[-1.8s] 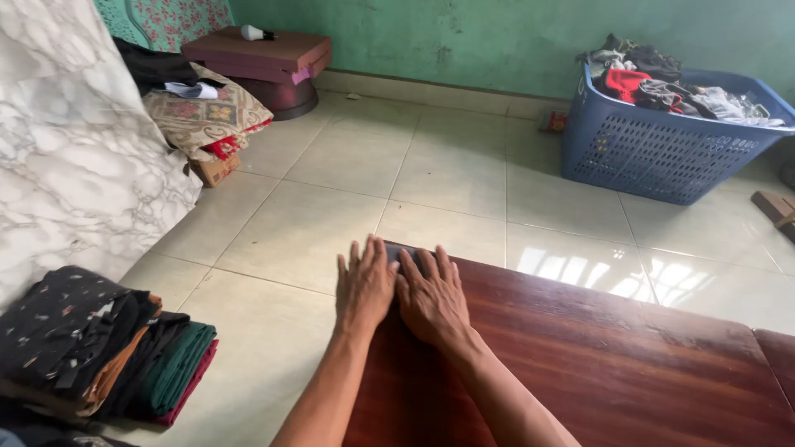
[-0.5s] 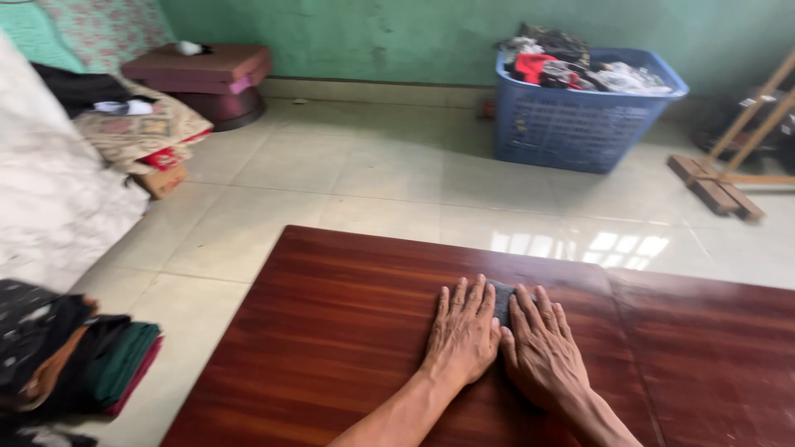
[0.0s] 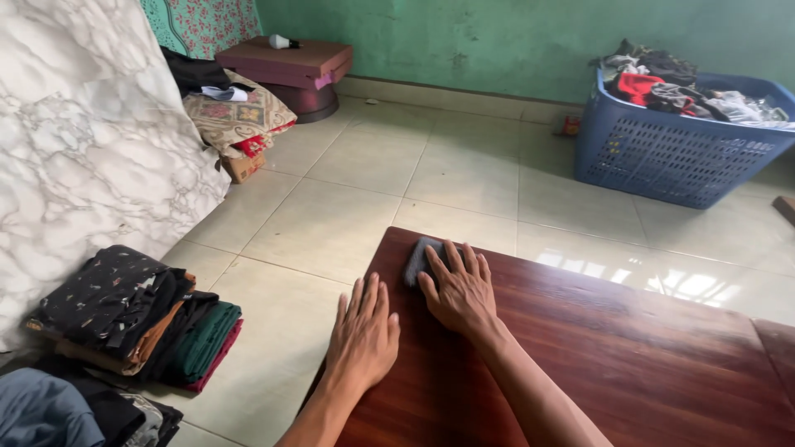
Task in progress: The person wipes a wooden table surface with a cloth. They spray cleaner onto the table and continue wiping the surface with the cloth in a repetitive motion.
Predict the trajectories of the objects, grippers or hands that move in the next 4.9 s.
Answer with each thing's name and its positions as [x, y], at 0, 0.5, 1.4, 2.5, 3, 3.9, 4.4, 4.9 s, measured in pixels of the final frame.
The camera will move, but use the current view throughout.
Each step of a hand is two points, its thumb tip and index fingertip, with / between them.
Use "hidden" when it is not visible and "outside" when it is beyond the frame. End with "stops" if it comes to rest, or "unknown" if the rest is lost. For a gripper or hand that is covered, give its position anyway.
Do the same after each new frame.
gray and yellow cleaning cloth: [425, 262] [416, 275] [381, 299] [618, 299] [777, 411] [475, 358] [406, 348] [501, 402]
left hand: [393, 318]/[379, 286] [348, 329]/[333, 302] [366, 342]/[352, 298] [628, 296]/[605, 257] [789, 421]/[761, 361] [484, 359]/[458, 317] [410, 347]/[390, 311] [513, 399]/[492, 344]
right hand: [421, 275]/[432, 246] [423, 289]/[419, 261] [391, 312]/[384, 281] [719, 369]/[713, 329] outside outside outside [695, 414]/[712, 364]

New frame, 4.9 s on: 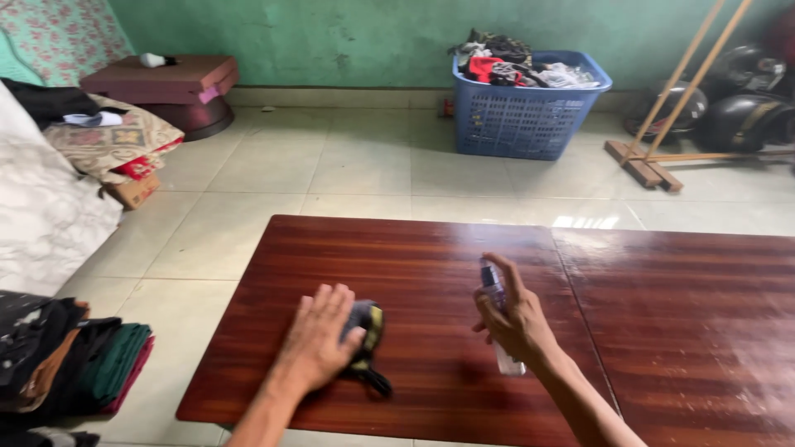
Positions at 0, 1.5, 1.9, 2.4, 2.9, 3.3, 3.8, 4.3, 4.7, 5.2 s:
gray and yellow cleaning cloth: [358, 332] [276, 320] [212, 346] [123, 402] [298, 344] [368, 325] [298, 329] [230, 344] [219, 339] [211, 339]
small purple spray bottle: [501, 317] [657, 340] [490, 341] [374, 375] [566, 407] outside [657, 399] [532, 342] [512, 292] [416, 254]
left hand: [361, 324]/[350, 291] [290, 313]/[268, 300] [205, 323]/[195, 319] [106, 378]/[103, 370] [290, 317]/[290, 310] [364, 299]/[363, 294] [289, 303]/[289, 296] [214, 320]/[213, 307] [202, 314]/[204, 300] [193, 316]/[195, 305]
right hand: [476, 293]/[482, 256] [633, 307]/[645, 266] [470, 315]/[468, 270] [340, 357]/[330, 312] [533, 376]/[536, 328] outside/[696, 407] [629, 361]/[643, 319] [507, 312]/[513, 274] [493, 263]/[505, 230] [397, 227]/[408, 199]

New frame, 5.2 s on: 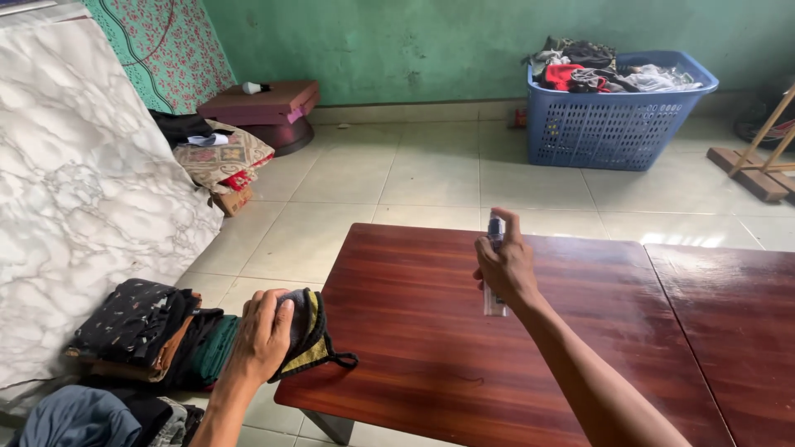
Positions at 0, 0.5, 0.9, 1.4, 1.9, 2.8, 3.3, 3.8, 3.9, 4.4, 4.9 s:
gray and yellow cleaning cloth: [301, 329] [360, 323] [390, 322] [385, 320] [240, 348] [487, 350] [611, 375] [695, 429] [703, 440] outside [613, 395]
small purple spray bottle: [496, 267] [687, 303] [781, 353] [755, 421] [498, 390] outside outside outside stops
left hand: [288, 306]/[289, 296] [354, 296]/[354, 293] [385, 295]/[383, 294] [381, 294]/[378, 290] [223, 318]/[225, 312] [481, 320]/[484, 314] [615, 346]/[608, 339] [695, 398]/[676, 376] [701, 410]/[686, 390] outside/[686, 403] [608, 394]/[604, 353]
right hand: [478, 238]/[491, 211] [676, 271]/[705, 239] [761, 312]/[789, 278] [721, 376]/[729, 329] [467, 364]/[458, 316] outside/[781, 446] outside outside outside outside/[720, 411] [627, 403]/[620, 357]

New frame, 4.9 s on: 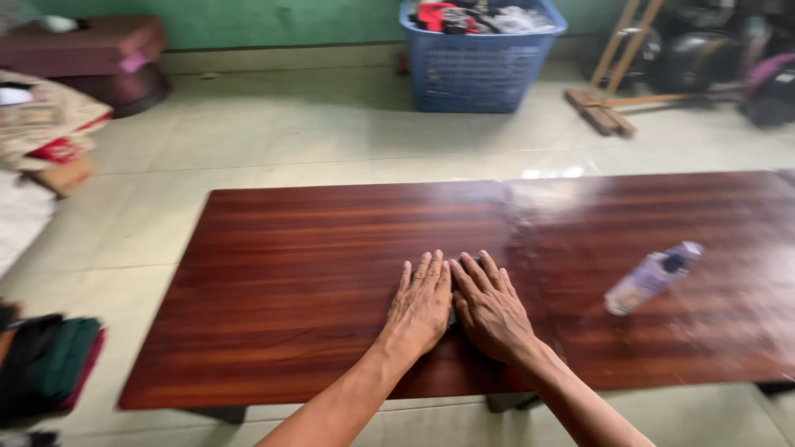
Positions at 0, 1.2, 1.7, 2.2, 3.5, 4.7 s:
gray and yellow cleaning cloth: [451, 298] [218, 361] [478, 364] [503, 263] [385, 202] [237, 341]
left hand: [447, 298]/[444, 265] [222, 386]/[208, 338] [483, 376]/[474, 324] [502, 267]/[492, 235] [377, 206]/[368, 183] [230, 355]/[217, 319]
right hand: [460, 301]/[455, 265] [210, 383]/[212, 339] [483, 375]/[482, 331] [515, 267]/[502, 233] [406, 229]/[401, 197] [322, 281]/[309, 252]

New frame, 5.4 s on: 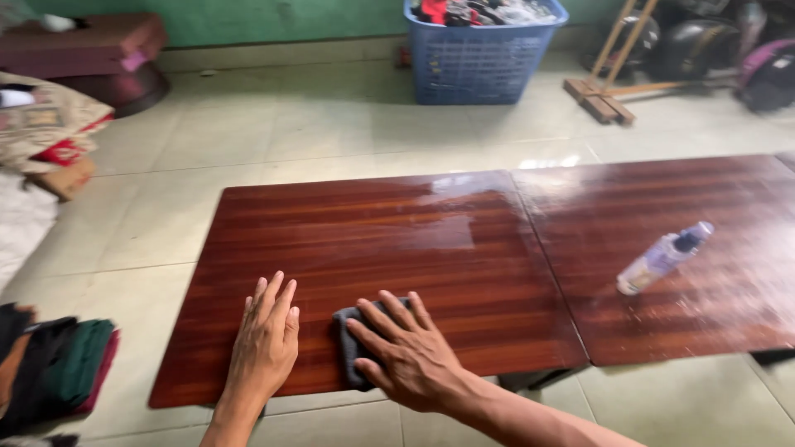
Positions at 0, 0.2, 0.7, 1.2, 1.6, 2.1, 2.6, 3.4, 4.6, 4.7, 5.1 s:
gray and yellow cleaning cloth: [365, 341] [481, 324] [479, 224] [442, 238] [385, 225] [279, 249] [286, 193] [478, 189] [536, 269] [551, 286] [556, 299]
left hand: [295, 313]/[291, 285] [330, 297]/[323, 270] [312, 284]/[301, 263] [437, 231]/[423, 205] [410, 213]/[393, 195] [283, 234]/[257, 214] [304, 178]/[279, 165] [502, 177]/[480, 158] [380, 228]/[374, 208] [403, 239]/[399, 216] [504, 305]/[501, 272]
right hand: [363, 361]/[356, 319] [480, 343]/[473, 301] [475, 231]/[481, 208] [480, 225]/[476, 189] [493, 239]/[488, 206] [484, 247]/[478, 211] [488, 239]/[480, 205] [517, 242]/[519, 216] [518, 290]/[512, 258] [533, 313]/[526, 278] [548, 317]/[551, 283]

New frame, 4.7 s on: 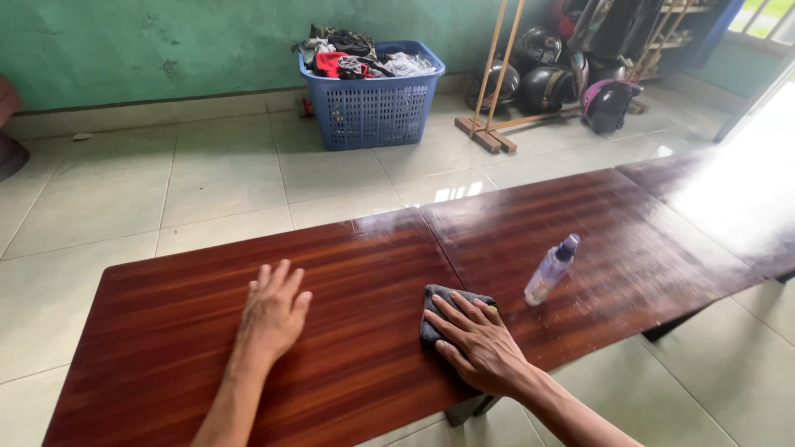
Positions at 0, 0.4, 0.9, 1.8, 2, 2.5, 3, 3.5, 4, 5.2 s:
gray and yellow cleaning cloth: [450, 315] [456, 327] [479, 329] [270, 383] [249, 388] outside outside [233, 421] [438, 352] [418, 290]
left hand: [306, 294]/[301, 270] [412, 343]/[406, 310] [412, 339]/[407, 308] outside outside outside outside/[33, 435] [245, 424]/[214, 383] [448, 358]/[421, 318] [414, 304]/[401, 274]
right hand: [438, 346]/[428, 311] [451, 347]/[451, 312] [468, 356]/[475, 314] [268, 426]/[259, 379] [244, 437]/[233, 389] outside [217, 401]/[170, 367] [356, 388]/[320, 368] [510, 338]/[490, 316] [424, 309]/[418, 280]

